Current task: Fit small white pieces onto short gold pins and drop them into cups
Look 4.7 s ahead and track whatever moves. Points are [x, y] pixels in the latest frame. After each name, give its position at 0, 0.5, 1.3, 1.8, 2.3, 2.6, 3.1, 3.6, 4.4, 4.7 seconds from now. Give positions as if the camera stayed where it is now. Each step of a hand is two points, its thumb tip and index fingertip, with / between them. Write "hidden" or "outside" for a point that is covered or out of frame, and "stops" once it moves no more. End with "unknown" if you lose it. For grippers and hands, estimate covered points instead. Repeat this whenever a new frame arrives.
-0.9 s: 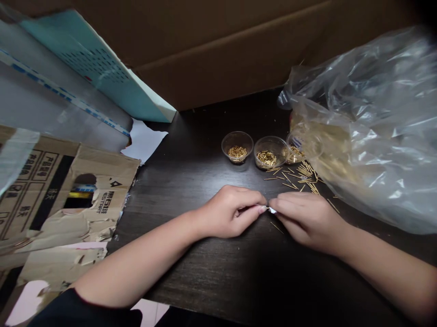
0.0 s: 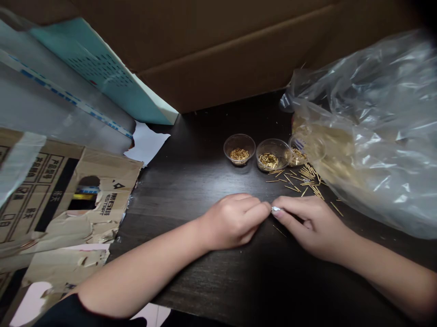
small folded white paper piece: [267, 209] [268, 208] [269, 209] [268, 208] [268, 207] [257, 195] [261, 199] [263, 201] [267, 204] [267, 206]
small crumpled white paper piece: [276, 209] [278, 207] [278, 208] [276, 206] [278, 207] [280, 198] [278, 200] [279, 203] [282, 204] [284, 198]
short gold pin: [271, 208] [272, 207] [273, 208] [271, 205] [272, 206] [267, 195] [270, 199] [271, 202] [274, 204] [276, 204]
left hand: [263, 214]/[267, 217] [270, 212]/[272, 216] [269, 212]/[273, 214] [267, 209]/[272, 212] [269, 209]/[272, 211] [267, 197]/[267, 200] [271, 204]/[271, 201] [270, 202]/[270, 203] [275, 209]/[274, 215] [275, 211]/[275, 217]
right hand: [273, 212]/[283, 227] [275, 210]/[276, 221] [275, 210]/[277, 222] [274, 207]/[280, 222] [273, 207]/[279, 222] [278, 200]/[274, 211] [272, 205]/[268, 209] [273, 205]/[271, 215] [278, 205]/[282, 220] [278, 201]/[282, 214]

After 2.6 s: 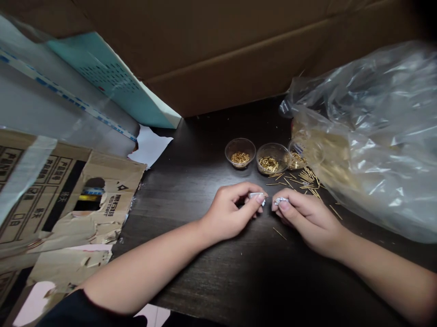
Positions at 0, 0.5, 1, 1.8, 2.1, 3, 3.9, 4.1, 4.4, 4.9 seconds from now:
small folded white paper piece: [257, 197] [262, 201] [264, 204] [267, 206] [268, 208] [264, 204] [269, 212] stops
small crumpled white paper piece: [280, 201] [278, 203] [279, 206] [282, 206] [284, 201] [281, 207] [276, 216] [279, 216] stops
short gold pin: [267, 197] [270, 202] [271, 205] [274, 207] [276, 207] [273, 206] [273, 211] stops
left hand: [268, 200]/[268, 202] [271, 206]/[271, 204] [271, 204]/[270, 206] [275, 211]/[274, 217] [276, 213]/[275, 219] [279, 209]/[271, 215] [270, 216]/[272, 221] [271, 219]/[274, 222] [270, 220]/[273, 225] [274, 218]/[275, 225]
right hand: [278, 203]/[274, 213] [272, 207]/[268, 212] [274, 207]/[271, 217] [278, 208]/[282, 223] [278, 203]/[282, 217] [279, 211]/[284, 224] [283, 218]/[283, 227] [279, 219]/[289, 233] [274, 220]/[290, 237] [279, 218]/[286, 237]

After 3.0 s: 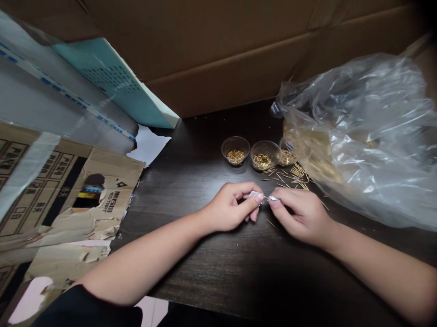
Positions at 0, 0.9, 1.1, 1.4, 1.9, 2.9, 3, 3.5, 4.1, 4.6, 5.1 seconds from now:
small folded white paper piece: [257, 195] [262, 203] [263, 206] [263, 206] [262, 204] [263, 208] [262, 207] [262, 205] [260, 201] stops
small crumpled white paper piece: [272, 199] [268, 207] [271, 207] [271, 206] [272, 205] [272, 208] [273, 208] [271, 207] [269, 205] [270, 206] [270, 199]
short gold pin: [266, 197] [266, 203] [266, 204] [266, 204] [267, 204] [267, 207] [267, 208] [266, 205] [265, 201] stops
left hand: [270, 198]/[264, 206] [263, 206]/[265, 212] [263, 209]/[266, 212] [262, 210]/[266, 214] [266, 207]/[267, 214] [264, 209]/[268, 215] [265, 208]/[268, 215] [264, 209]/[267, 213] [261, 205]/[265, 208] [263, 206]/[266, 211] [260, 203]/[264, 207]
right hand: [271, 202]/[276, 214] [275, 209]/[275, 218] [271, 209]/[280, 222] [266, 209]/[280, 224] [270, 207]/[277, 225] [272, 210]/[275, 223] [271, 210]/[271, 222] [272, 210]/[278, 223] [273, 207]/[271, 213] [271, 207]/[272, 217] [265, 202]/[275, 218]

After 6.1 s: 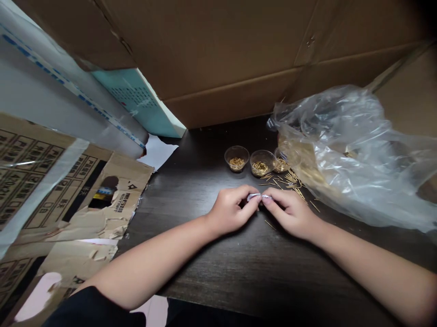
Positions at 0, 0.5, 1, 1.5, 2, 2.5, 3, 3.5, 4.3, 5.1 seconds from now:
small folded white paper piece: [254, 196] [250, 187] [251, 192] [254, 196] [254, 196] [255, 196] [255, 196] [256, 195] [257, 195] [253, 194]
short gold pin: [262, 196] [256, 188] [256, 194] [261, 196] [264, 195] [262, 195] [262, 195] [264, 196] [261, 191] [263, 196]
left hand: [260, 199]/[260, 200] [254, 187]/[257, 193] [254, 192]/[254, 202] [259, 197]/[259, 205] [260, 196]/[261, 205] [260, 199]/[261, 204] [260, 197]/[261, 205] [262, 199]/[257, 200] [258, 198]/[258, 198] [262, 196]/[261, 200]
right hand: [262, 200]/[262, 209] [264, 194]/[265, 202] [262, 202]/[253, 195] [265, 200]/[258, 197] [266, 193]/[275, 210] [263, 194]/[265, 203] [267, 197]/[260, 194] [268, 199]/[261, 196] [263, 194]/[258, 194] [264, 194]/[268, 209]

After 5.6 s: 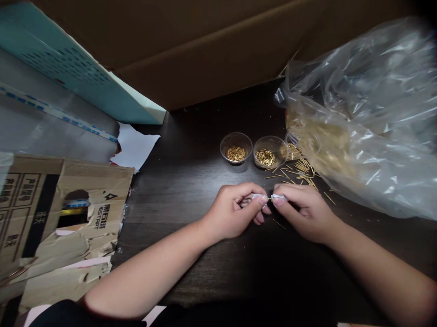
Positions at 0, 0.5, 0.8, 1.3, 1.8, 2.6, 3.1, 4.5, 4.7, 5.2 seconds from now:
small folded white paper piece: [259, 197] [263, 199] [264, 200] [260, 197] [260, 195] hidden hidden [249, 202] stops
small crumpled white paper piece: [279, 197] [275, 198] [273, 200] [278, 198] [278, 195] [272, 195] [272, 195] [298, 197] stops
short gold pin: [269, 198] [268, 199] [268, 199] [269, 197] [269, 195] hidden hidden [283, 197] [282, 199] [281, 202]
left hand: [273, 199]/[268, 204] [268, 201]/[270, 207] [267, 202]/[269, 207] [267, 202]/[269, 205] [266, 199]/[269, 196] [234, 147]/[239, 151] [234, 156]/[238, 156] [279, 202]/[277, 202] [278, 204]/[277, 203] [276, 204]/[274, 205]
right hand: [273, 200]/[277, 214] [271, 200]/[273, 214] [270, 202]/[272, 215] [272, 200]/[273, 212] [271, 198]/[276, 213] [268, 198]/[271, 208] [268, 198]/[270, 207] [290, 199]/[285, 202] [289, 199]/[286, 203] [289, 200]/[282, 202]

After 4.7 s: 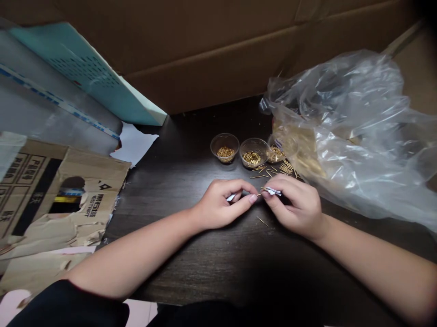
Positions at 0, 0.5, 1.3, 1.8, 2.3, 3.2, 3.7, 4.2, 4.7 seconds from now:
small folded white paper piece: [231, 198] [230, 198] [241, 193] [248, 190] [254, 195] [257, 200] [255, 197] [252, 196] [249, 195]
small crumpled white paper piece: [273, 192] [274, 193] [275, 202] [285, 186] [280, 192] [275, 195] [268, 193] [265, 193] [265, 191]
short gold pin: [260, 193] [259, 196] [263, 197] [272, 187] [267, 193] [265, 192] [259, 190] stops
left hand: [256, 198]/[257, 198] [254, 198]/[254, 200] [257, 200]/[262, 199] [264, 198]/[257, 193] [262, 196]/[264, 208] [266, 206]/[262, 202] [256, 201]/[258, 198] stops
right hand: [266, 193]/[263, 196] [266, 194]/[259, 195] [269, 198]/[262, 195] [273, 188]/[272, 191] [268, 193]/[267, 198] [267, 195]/[266, 201] [262, 195]/[262, 202] stops

